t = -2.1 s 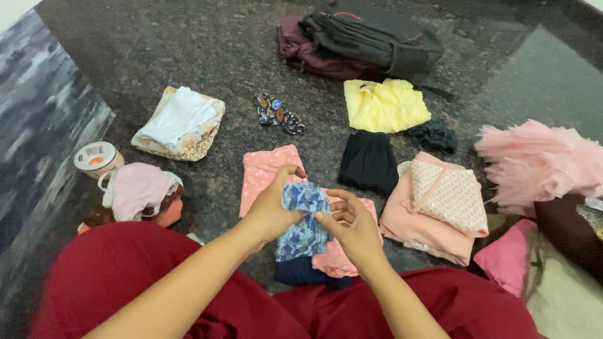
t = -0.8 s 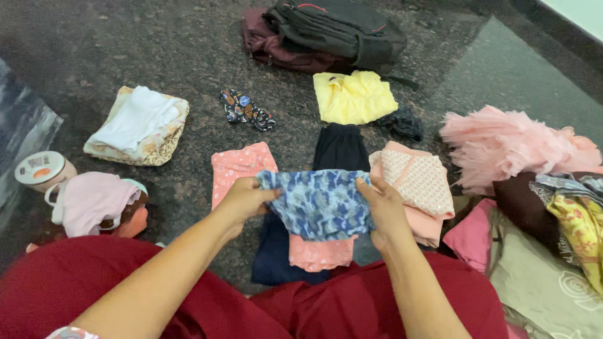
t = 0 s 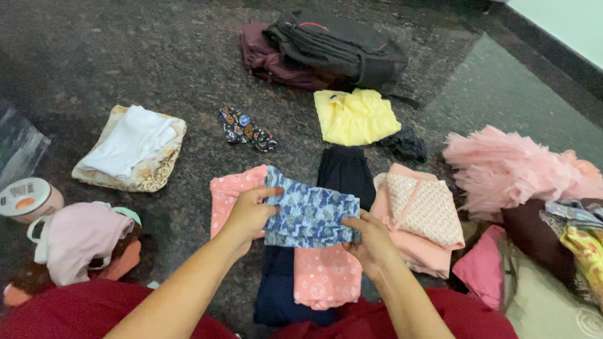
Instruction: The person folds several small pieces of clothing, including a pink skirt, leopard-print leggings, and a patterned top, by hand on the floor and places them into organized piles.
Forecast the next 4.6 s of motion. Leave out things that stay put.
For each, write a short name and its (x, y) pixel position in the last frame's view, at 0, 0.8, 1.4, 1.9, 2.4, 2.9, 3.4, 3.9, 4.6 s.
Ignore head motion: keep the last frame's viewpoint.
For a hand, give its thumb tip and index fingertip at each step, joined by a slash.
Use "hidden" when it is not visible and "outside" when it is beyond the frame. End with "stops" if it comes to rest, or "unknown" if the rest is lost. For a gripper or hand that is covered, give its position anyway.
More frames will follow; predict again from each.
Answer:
blue camouflage shorts: (309, 215) (191, 152) (191, 152) (191, 152) (232, 155) (260, 153) stops
black cartoon-print shorts: (246, 131) (239, 123) (213, 120) (230, 163) (247, 127) (268, 133) stops
pink printed top: (236, 193) (236, 193) (236, 193) (236, 193) (236, 193) (236, 193) (246, 209) (257, 214) (267, 221)
left hand: (276, 215)/(282, 195) (189, 137)/(179, 131) (177, 142)/(163, 141) (184, 139)/(172, 139) (190, 142)/(180, 141) (205, 144)/(200, 141) (240, 209)/(243, 173) (256, 192)/(253, 194) (195, 180)/(195, 179)
right hand: (345, 218)/(342, 209) (258, 131)/(261, 123) (230, 100)/(231, 82) (249, 169)/(268, 167) (242, 107)/(245, 100) (299, 129)/(311, 126) (261, 193)/(264, 199) (274, 184)/(264, 185) (319, 212)/(322, 209)

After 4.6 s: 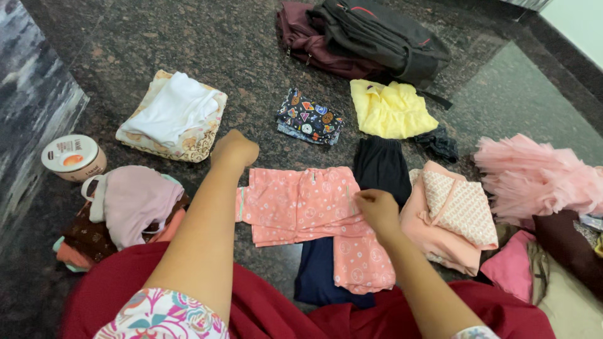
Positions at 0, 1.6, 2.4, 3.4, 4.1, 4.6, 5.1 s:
pink printed top: (303, 202) (328, 195) (361, 205) (442, 222) stops
pink printed pants: (364, 262) (364, 262) (364, 262) (357, 264) (400, 247) (363, 213) (337, 194)
left hand: (246, 155)/(243, 153) (277, 181)/(273, 175) (288, 189)/(280, 176) (330, 246)/(321, 247) (376, 239)/(386, 238) (342, 203)/(348, 188) (309, 199)/(294, 174)
right hand: (358, 199)/(359, 196) (398, 170)/(395, 163) (421, 201)/(430, 198) (374, 249)/(386, 239) (436, 224)/(405, 238) (393, 212)/(376, 205) (352, 200)/(350, 188)

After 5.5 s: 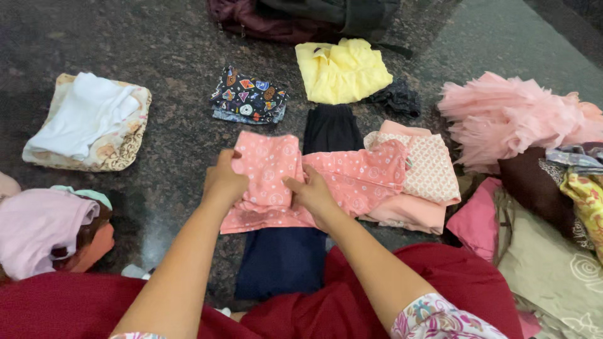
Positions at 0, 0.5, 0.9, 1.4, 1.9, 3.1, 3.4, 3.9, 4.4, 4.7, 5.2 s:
pink printed top: (330, 181) (330, 181) (323, 185) (318, 184) (271, 175) (301, 162) (238, 203) (258, 185) (204, 153) (201, 169) (192, 171)
navy blue garment: (281, 263) (281, 263) (281, 263) (281, 263) (281, 263) (281, 263) (281, 263) (281, 263) (281, 263) (281, 263) (279, 230)
left hand: (242, 179)/(235, 152) (284, 193)/(263, 155) (271, 176)/(264, 158) (305, 207)/(282, 166) (235, 145)/(249, 153) (229, 150)/(247, 163) (220, 163)/(246, 169) (223, 169)/(241, 162) (171, 135)/(167, 139) (196, 150)/(181, 135) (261, 222)/(251, 219)
right hand: (286, 177)/(287, 167) (363, 185)/(377, 183) (355, 177)/(361, 175) (364, 167)/(358, 164) (266, 193)/(271, 167) (305, 159)/(310, 136) (261, 234)/(247, 189) (288, 187)/(279, 184) (240, 170)/(241, 154) (297, 174)/(298, 163) (292, 230)/(309, 223)

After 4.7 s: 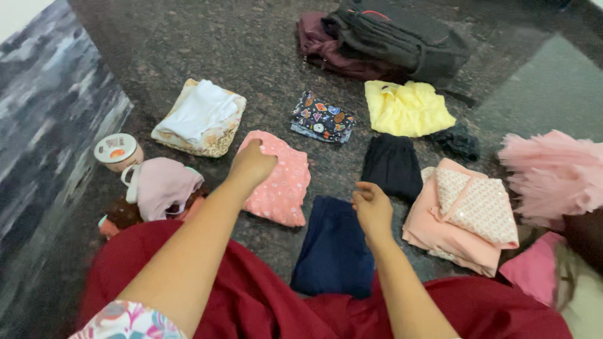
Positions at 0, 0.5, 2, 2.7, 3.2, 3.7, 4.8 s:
navy blue garment: (334, 248) (338, 248) (370, 223) (364, 224) (362, 229) (357, 219) (363, 236)
left hand: (275, 162)/(262, 148) (319, 235)/(309, 231) (343, 204)/(326, 186) (327, 217)/(323, 222) (329, 214)/(323, 225) (320, 181)/(328, 187) (342, 206)/(347, 212)
right hand: (355, 198)/(357, 189) (343, 250)/(359, 247) (396, 223)/(395, 191) (386, 236)/(380, 188) (385, 238)/(382, 185) (388, 236)/(386, 184) (389, 246)/(390, 199)

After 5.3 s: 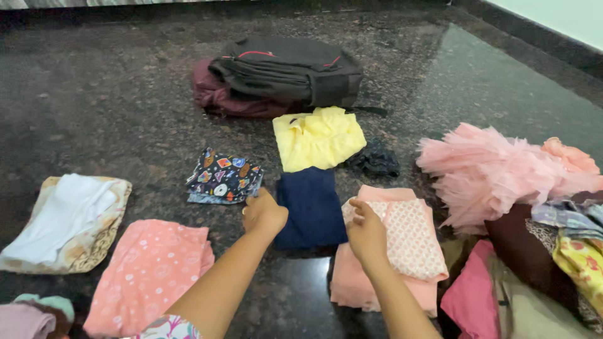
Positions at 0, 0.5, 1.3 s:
navy blue garment: (310, 209) (311, 193) (311, 193)
yellow garment: (318, 139) (318, 139) (265, 261)
left hand: (280, 210)/(266, 191) (337, 165)/(337, 157) (241, 278)/(229, 240)
right hand: (351, 221)/(353, 197) (333, 218)/(334, 203) (302, 250)/(274, 257)

